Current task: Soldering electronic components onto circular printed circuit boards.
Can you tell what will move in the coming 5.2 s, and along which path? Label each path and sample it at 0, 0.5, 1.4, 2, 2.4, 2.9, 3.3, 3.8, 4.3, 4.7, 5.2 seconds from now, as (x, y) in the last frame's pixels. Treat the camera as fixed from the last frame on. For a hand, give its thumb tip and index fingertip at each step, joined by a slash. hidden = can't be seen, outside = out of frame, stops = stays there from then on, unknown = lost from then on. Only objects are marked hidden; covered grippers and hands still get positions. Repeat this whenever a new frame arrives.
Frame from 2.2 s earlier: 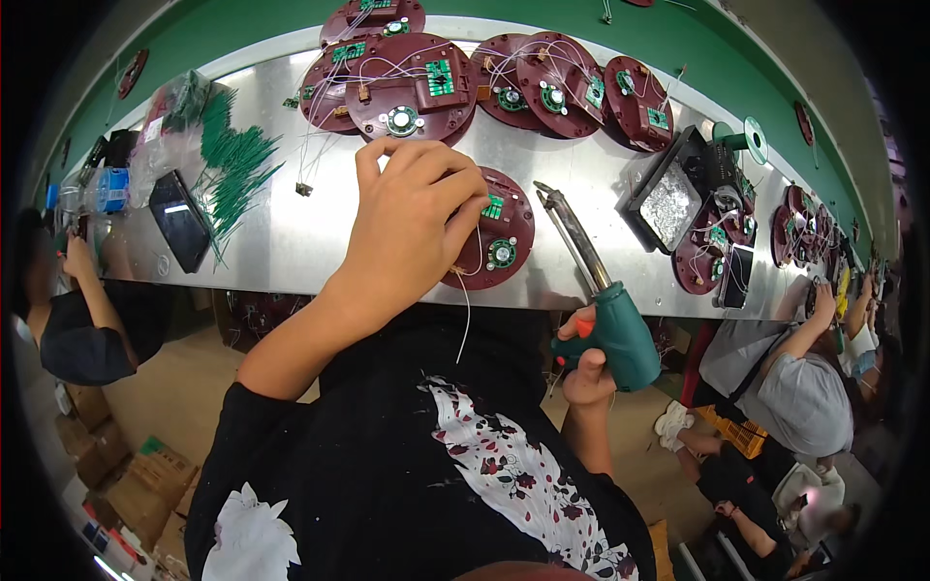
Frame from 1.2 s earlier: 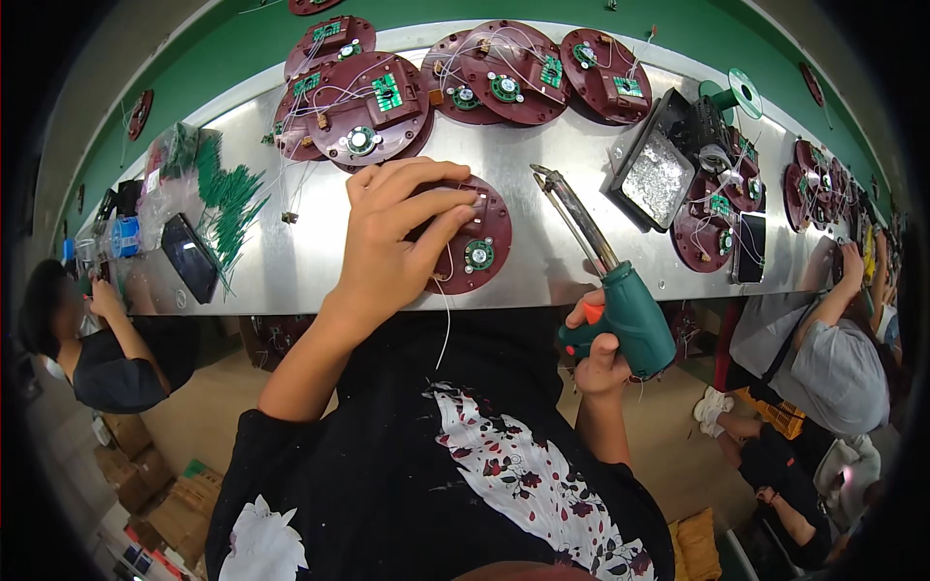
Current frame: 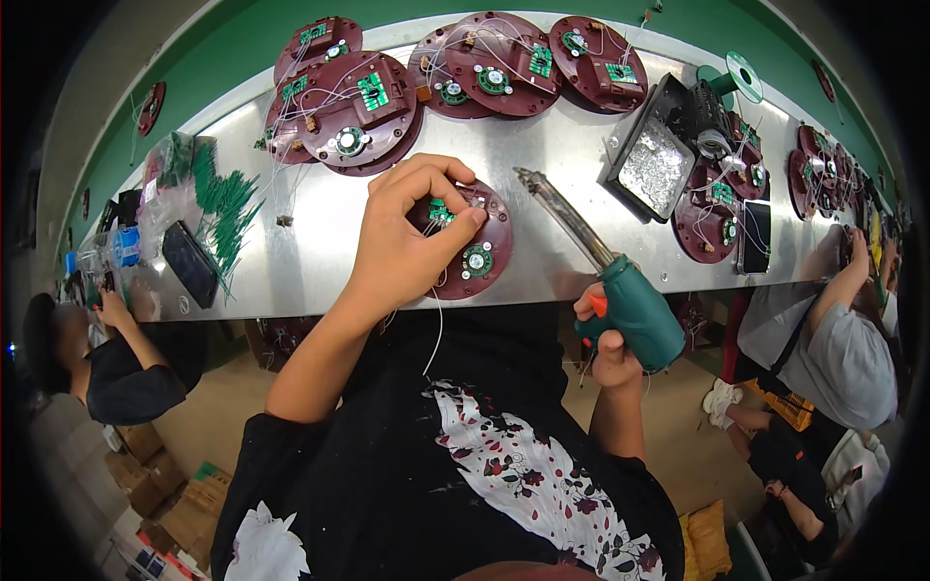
green soldering gun: (632, 305) (611, 302) (638, 298) (640, 296) (645, 301) (661, 296) (665, 289) (665, 295) (678, 341) (681, 317) (688, 336)
maroon circuit disc: (294, 10) (294, 10) (294, 10) (294, 10) (294, 10) outside (235, 18) outside (571, 33) (569, 20) (570, 18)
maroon circuit disc: (151, 107) (151, 107) (151, 107) (151, 107) (151, 107) (151, 107) (151, 107) (200, 24) hidden hidden hidden
left hand: (475, 217)/(458, 214) (476, 217)/(456, 217) (477, 217)/(456, 215) (470, 241)/(460, 218) (457, 209)/(445, 153) outside (260, 9)/(216, 11) (308, 1)/outside (591, 90)/outside (574, 66)/outside (581, 55)/outside
right hand: (607, 332)/(588, 296) (581, 325)/(578, 301) (607, 328)/(594, 288) (621, 332)/(604, 271) (631, 335)/(606, 277) (649, 330)/(616, 280) (654, 317)/(627, 273) (649, 324)/(625, 271) (665, 370)/(637, 308) (671, 350)/(639, 288) (674, 368)/(645, 305)

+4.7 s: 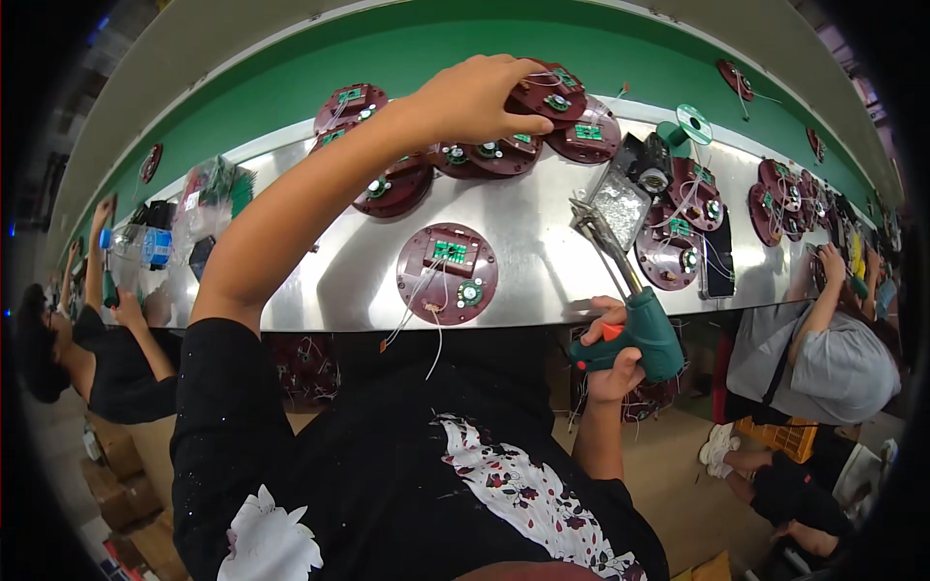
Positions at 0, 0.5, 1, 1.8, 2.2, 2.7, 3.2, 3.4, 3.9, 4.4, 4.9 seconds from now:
green soldering gun: (648, 331) (657, 348) (648, 352) (639, 334) (630, 330) (595, 325) (589, 327) (597, 323) (577, 310) (591, 312) (568, 318)
maroon circuit disc: (448, 273) (448, 273) (448, 273) (450, 272) (454, 274) (455, 278) (455, 278) (454, 277) (458, 277) (442, 269) (426, 272)
maroon circuit disc: (546, 94) (550, 92) (558, 107) stops
left hand: (550, 132)/(539, 68) (558, 123)/(548, 50) (554, 146)/(558, 70) (451, 261)/(452, 248) (461, 259)/(457, 253) (463, 262)/(455, 259) (463, 261)/(453, 257) (461, 261)/(452, 257) (454, 256)/(445, 253) (448, 242)/(437, 242) (436, 241)/(426, 241)
right hand: (640, 357)/(611, 313) (645, 373)/(617, 328) (636, 377)/(613, 332) (623, 365)/(598, 314) (612, 357)/(595, 306) (571, 342)/(563, 336) (563, 344)/(560, 335) (573, 342)/(562, 332) (561, 323)/(564, 307) (554, 325)/(560, 311) (536, 327)/(547, 315)

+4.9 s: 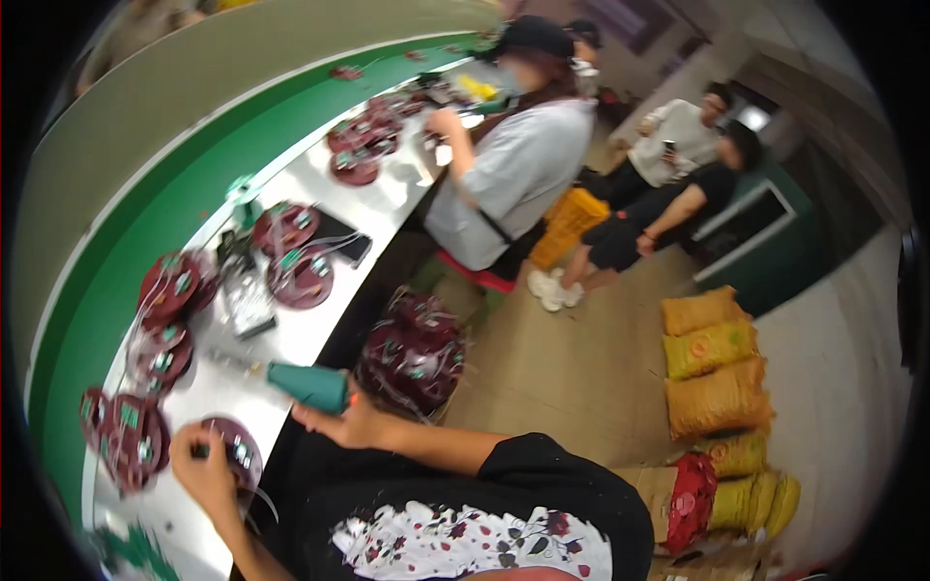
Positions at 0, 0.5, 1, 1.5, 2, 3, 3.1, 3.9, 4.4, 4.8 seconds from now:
green soldering gun: (305, 385) (407, 369) (345, 349) (326, 355) (323, 339) (327, 335) (318, 336) (268, 365) (271, 377) (282, 389)
maroon circuit disc: (225, 458) (234, 445) (235, 447) (224, 453) (91, 380) (107, 270) stops
maroon circuit disc: hidden hidden hidden hidden hidden (105, 445) (160, 480) (219, 480) stops
left hand: (210, 434)/(207, 441) (224, 425)/(219, 429) (225, 422)/(219, 427) (248, 454)/(211, 425) (111, 397)/(85, 380) (127, 450)/(91, 428) (185, 480)/(138, 452) (135, 523)/(135, 528) (137, 529)/(135, 528) (169, 509)/(163, 507)
right hand: (297, 412)/(295, 399) (343, 370)/(329, 356) (322, 372)/(319, 354) (308, 379)/(303, 367) (302, 362)/(300, 355) (303, 359)/(299, 346) (302, 362)/(295, 347) (268, 394)/(254, 381) (269, 402)/(258, 389) (279, 414)/(270, 396)

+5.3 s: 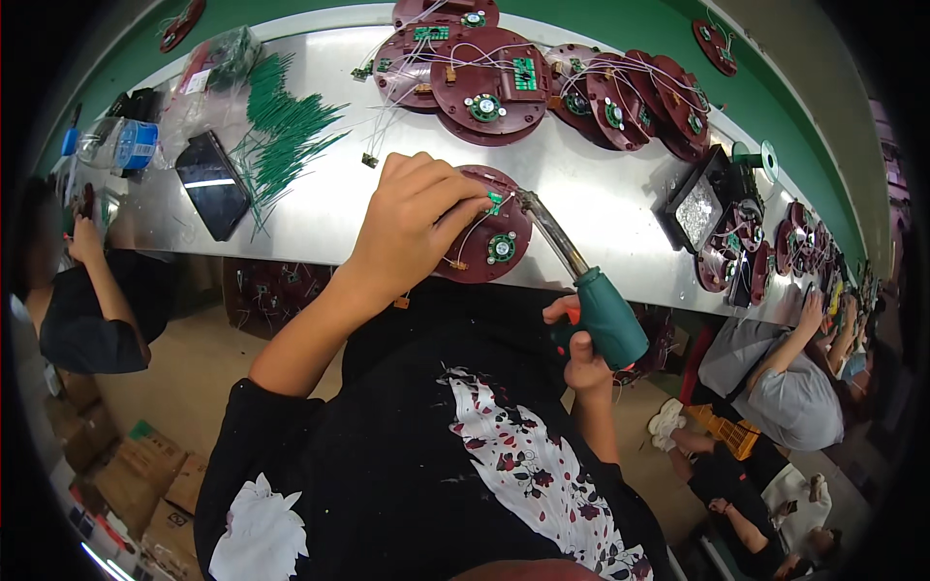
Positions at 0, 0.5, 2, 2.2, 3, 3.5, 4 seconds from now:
green soldering gun: (604, 312) (594, 312) (631, 304) (638, 303) (657, 296) (667, 296) (666, 305)
left hand: (479, 204)/(478, 195) (474, 204)/(489, 159) (488, 201)/(499, 162) (497, 209)/(501, 178) (525, 225)/(531, 211) (397, 242)/(392, 233) (477, 213)/(477, 199)
right hand: (575, 335)/(567, 291) (560, 333)/(562, 282) (608, 325)/(591, 281) (616, 325)/(599, 281) (642, 316)/(611, 271) (653, 320)/(620, 272) (652, 329)/(620, 281)

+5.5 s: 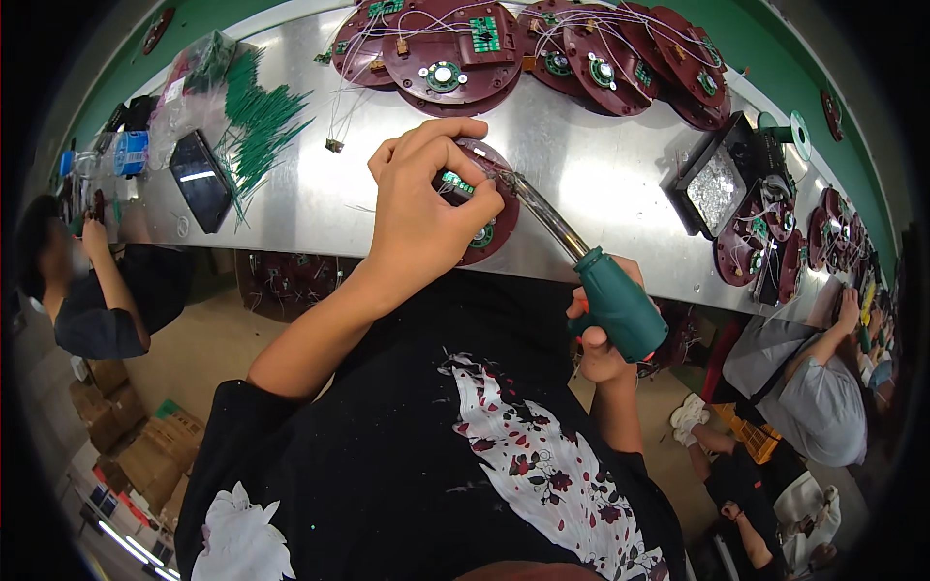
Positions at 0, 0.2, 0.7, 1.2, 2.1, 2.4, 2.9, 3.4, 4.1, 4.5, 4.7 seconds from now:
green soldering gun: (615, 298) (615, 299) (638, 295) (641, 289) (646, 283) (657, 288) (672, 284) (688, 260) (657, 234) (653, 230) (645, 227)
maroon circuit disc: (462, 202) (459, 202) (459, 201) (455, 199) hidden outside stops
maroon circuit disc: (193, 9) (193, 9) (193, 9) (193, 9) (193, 9) outside outside (412, 220) (439, 182) stops
left hand: (484, 190)/(470, 185) (486, 193)/(471, 189) (488, 195)/(470, 190) (479, 199)/(462, 182) outside outside outside (479, 251)/(426, 173) (295, 124)/(284, 115) (295, 117)/(289, 114) (287, 108)/(280, 106)
right hand: (582, 327)/(575, 295) (576, 325)/(577, 295) (618, 334)/(595, 273) (621, 327)/(595, 267) (625, 305)/(606, 259) (634, 311)/(613, 262) (663, 307)/(635, 259) (674, 297)/(642, 256) (650, 259)/(618, 213) (645, 256)/(608, 211) (647, 254)/(603, 210)

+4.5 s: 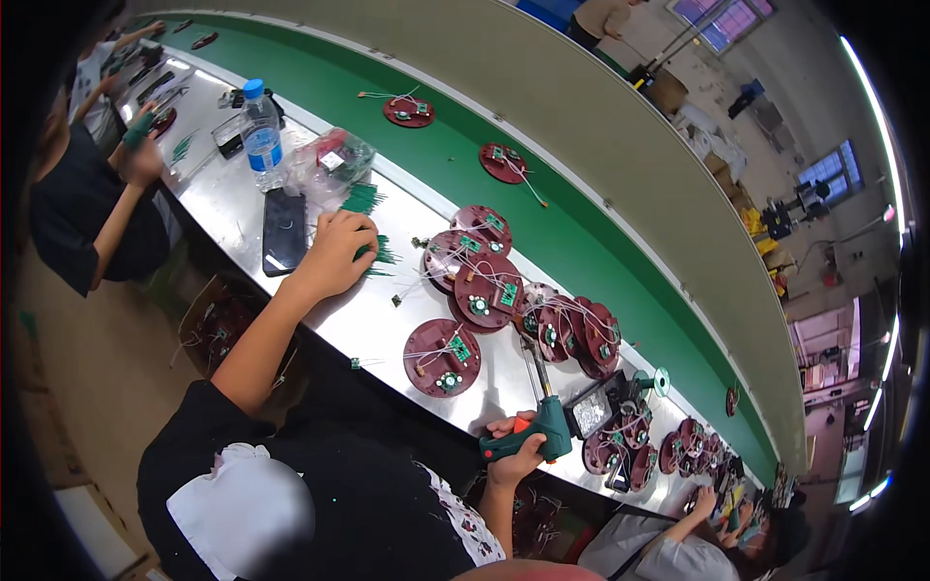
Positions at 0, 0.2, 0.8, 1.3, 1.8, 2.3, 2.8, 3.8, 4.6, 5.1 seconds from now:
green soldering gun: (549, 426) (545, 423) (546, 423) (542, 424) (544, 422) (548, 419) (551, 411) (542, 433) (550, 451) (555, 448)
maroon circuit disc: (408, 110) (408, 110) (437, 124) (444, 132) (455, 138) (470, 147) (476, 150) (528, 181) (512, 282) (512, 282)
left hand: (371, 256)/(370, 252) (373, 248)/(372, 243) (446, 153)/(444, 127) (459, 148)/(431, 117) (471, 154)/(443, 124) (484, 160)/(455, 131) (493, 164)/(466, 131) (534, 204)/(517, 168) (457, 331)/(475, 295) (345, 282)/(343, 274)
right hand: (543, 437)/(522, 413) (544, 436)/(520, 412) (543, 435)/(519, 412) (541, 433)/(518, 412) (545, 430)/(521, 408) (550, 424)/(525, 402) (554, 413)/(527, 395) (544, 440)/(523, 411) (544, 467)/(522, 426) (554, 463)/(528, 427)

